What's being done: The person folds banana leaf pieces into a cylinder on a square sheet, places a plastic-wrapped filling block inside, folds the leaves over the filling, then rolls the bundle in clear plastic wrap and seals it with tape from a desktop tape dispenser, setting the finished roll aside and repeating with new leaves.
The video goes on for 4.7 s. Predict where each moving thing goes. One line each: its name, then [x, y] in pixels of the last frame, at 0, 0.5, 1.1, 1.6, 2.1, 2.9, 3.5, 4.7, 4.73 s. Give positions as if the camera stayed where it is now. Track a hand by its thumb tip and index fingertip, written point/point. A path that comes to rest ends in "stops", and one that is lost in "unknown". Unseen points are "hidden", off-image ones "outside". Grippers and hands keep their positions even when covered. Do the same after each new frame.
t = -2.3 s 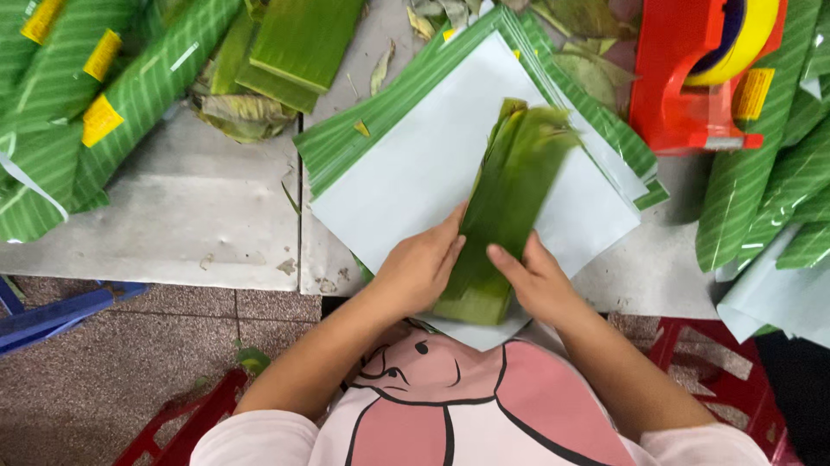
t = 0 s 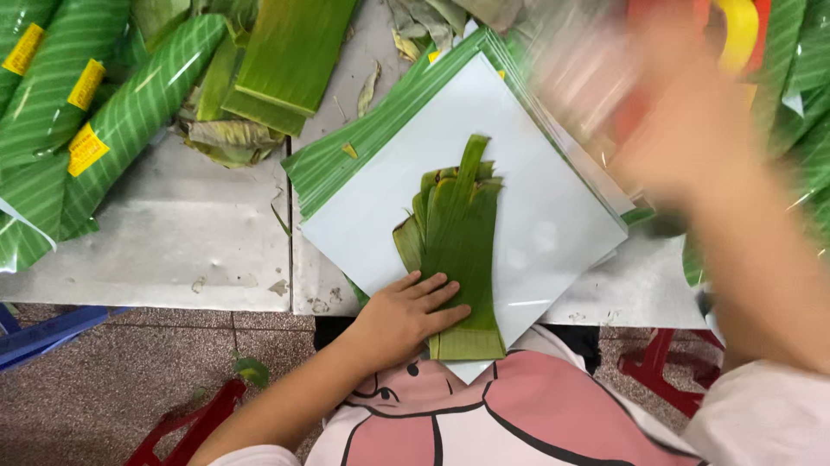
banana leaf bundle: [460, 252] [460, 241] [468, 191] [468, 186] [473, 170] [487, 154] hidden hidden hidden
green striped wrapper sheet: [464, 207] [464, 207] [468, 211] [466, 214] [466, 213] [470, 186] [552, 355] [480, 234] [482, 235]
plastic-wrapped filling block: [586, 71] [438, 275] hidden hidden hidden hidden hidden hidden hidden
left hand: [425, 329]/[463, 307] [433, 328]/[443, 316] [448, 245]/[436, 196] [448, 263]/[448, 229] [448, 235]/[447, 205] [457, 184]/[466, 142] [467, 299]/[484, 260] [462, 292]/[456, 206] [463, 294]/[457, 206]
right hand: [521, 192]/[530, 119] [464, 282]/[457, 262] [471, 289]/[468, 242] [465, 273]/[470, 229] [470, 248]/[480, 212] [472, 218]/[481, 170] [564, 240]/[561, 244] [521, 291]/[520, 285] [501, 294]/[504, 288]

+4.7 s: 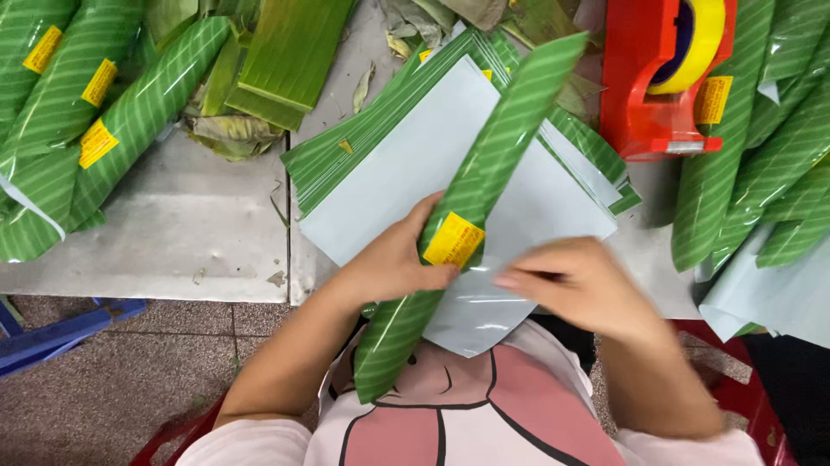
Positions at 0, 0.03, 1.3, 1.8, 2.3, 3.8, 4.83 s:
banana leaf bundle: [288, 58] [288, 58] [306, 32] [295, 14] [462, 203] [447, 240] [447, 226]
green striped wrapper sheet: [447, 201] [447, 201] [456, 204] [451, 182] stops
small pale leaf piece: hidden hidden hidden hidden [374, 88] [368, 89] [448, 249]
left hand: [453, 275]/[448, 195] [454, 277]/[448, 195] [314, 58]/[266, 18] [303, 56]/[275, 27] [422, 302]/[425, 280] [436, 299]/[456, 272] [431, 300]/[446, 284]
right hand: [510, 273]/[510, 268] [490, 277]/[494, 272] [457, 261]/[465, 208] [439, 223]/[452, 166] [463, 219]/[454, 218] [407, 115]/[390, 89] outside

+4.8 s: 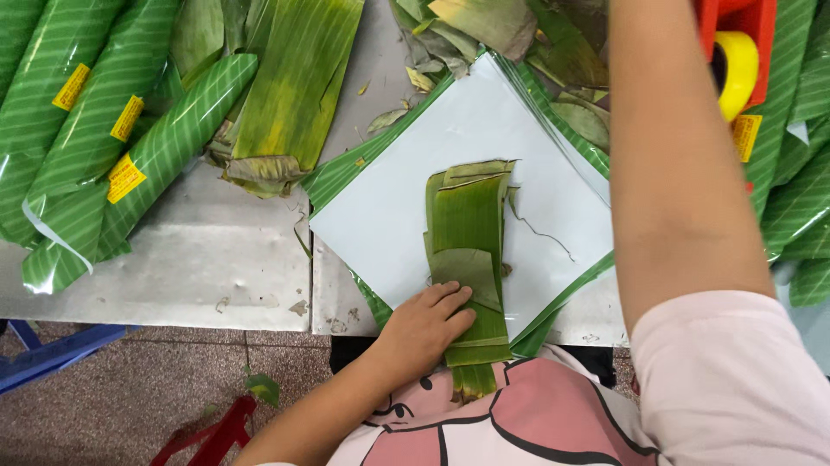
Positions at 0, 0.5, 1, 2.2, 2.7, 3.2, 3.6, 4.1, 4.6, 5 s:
banana leaf bundle: [469, 259] [471, 271] [472, 222] [475, 172] [488, 160] hidden hidden hidden hidden hidden
green striped wrapper sheet: [467, 207] [467, 207] [473, 203] [470, 210] [470, 202] [465, 165] [470, 148] [556, 324] [526, 217] [510, 224]
left hand: [452, 330]/[466, 313] [452, 335]/[467, 318] [468, 274]/[457, 233] [462, 243]/[458, 205] [463, 216]/[463, 174] [467, 182]/[470, 147] [472, 149]/[476, 119] [511, 277]/[539, 265] [498, 324]/[489, 274] [495, 313]/[496, 252]
right hand: [566, 22]/outside [489, 261]/[466, 194] [486, 294]/[495, 255] [481, 234]/[485, 206] [479, 229]/[493, 183] [485, 211]/[499, 172] [494, 173]/[508, 138] [553, 290]/[551, 292] [731, 170]/[735, 175] [698, 226]/[701, 233]

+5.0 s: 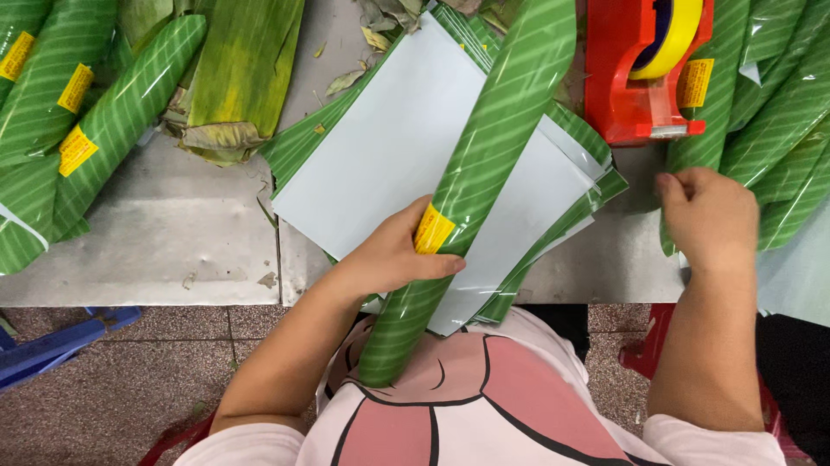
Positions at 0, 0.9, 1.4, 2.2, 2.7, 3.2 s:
banana leaf bundle: [244, 71] [244, 71] [244, 71] [280, 37] [296, 3] [432, 198]
green striped wrapper sheet: [477, 188] [598, 197] hidden hidden hidden hidden
left hand: [457, 266]/[460, 210] [456, 272]/[463, 236] [435, 288]/[421, 265] [288, 26]/outside [266, 23]/outside [384, 221]/[385, 195]
right hand: [660, 181]/[664, 188] [635, 173]/[597, 174] [464, 177]/[462, 156] [420, 206]/[416, 174] [421, 209]/[415, 176] [465, 251]/[443, 226]

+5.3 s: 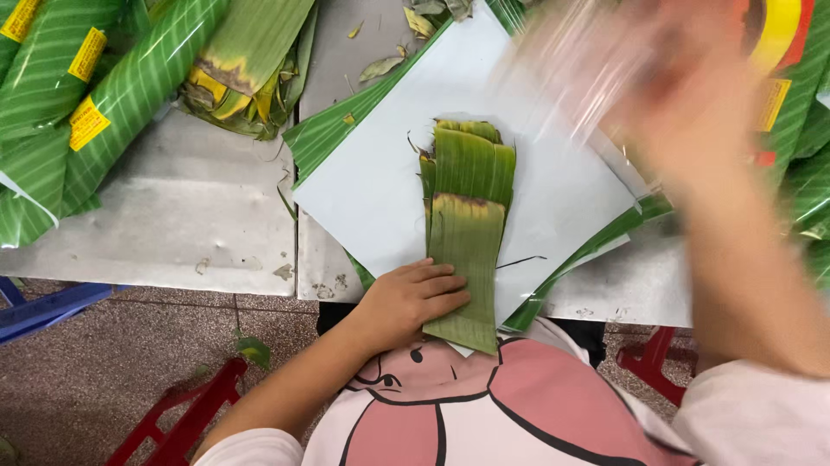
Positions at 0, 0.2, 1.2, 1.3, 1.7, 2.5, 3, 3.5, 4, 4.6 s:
banana leaf bundle: [467, 233] [464, 226] [463, 173] [462, 171] [460, 162] [458, 139] hidden hidden hidden hidden
green striped wrapper sheet: [464, 181] [464, 181] [464, 190] [462, 186] [462, 192] [464, 184] [468, 131] [523, 265] [465, 193] [470, 206]
left hand: [435, 327]/[464, 295] [435, 317]/[457, 297] [453, 249]/[456, 223] [453, 241]/[454, 218] [458, 222]/[454, 198] [458, 183]/[457, 154] [467, 149]/[469, 93] [480, 219]/[500, 190] [426, 294]/[430, 224] [452, 270]/[455, 194]

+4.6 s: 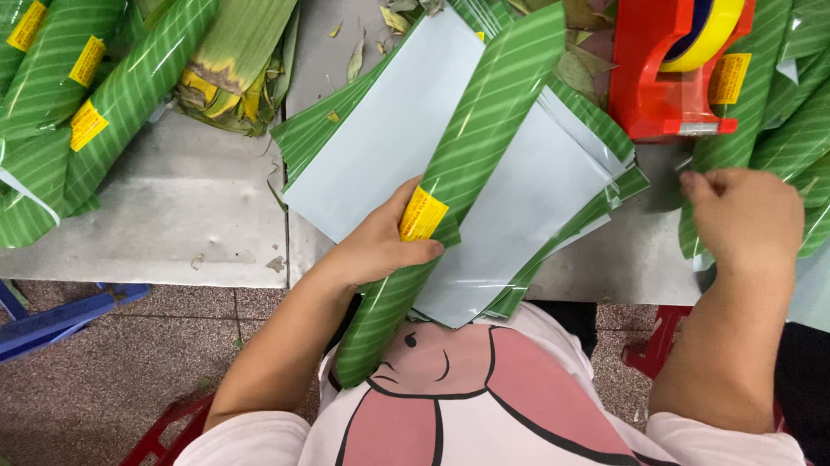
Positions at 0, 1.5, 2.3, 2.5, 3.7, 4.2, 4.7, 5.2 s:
yellow-tipped banana leaf bundle: [240, 58] hidden [223, 56] [169, 40] [461, 175] [442, 199] [446, 202] [443, 158]
right hand: [687, 181]/[699, 188] [442, 245]/[444, 193] [435, 238]/[442, 181] [441, 216]/[455, 156] [477, 215]/[469, 207] unknown

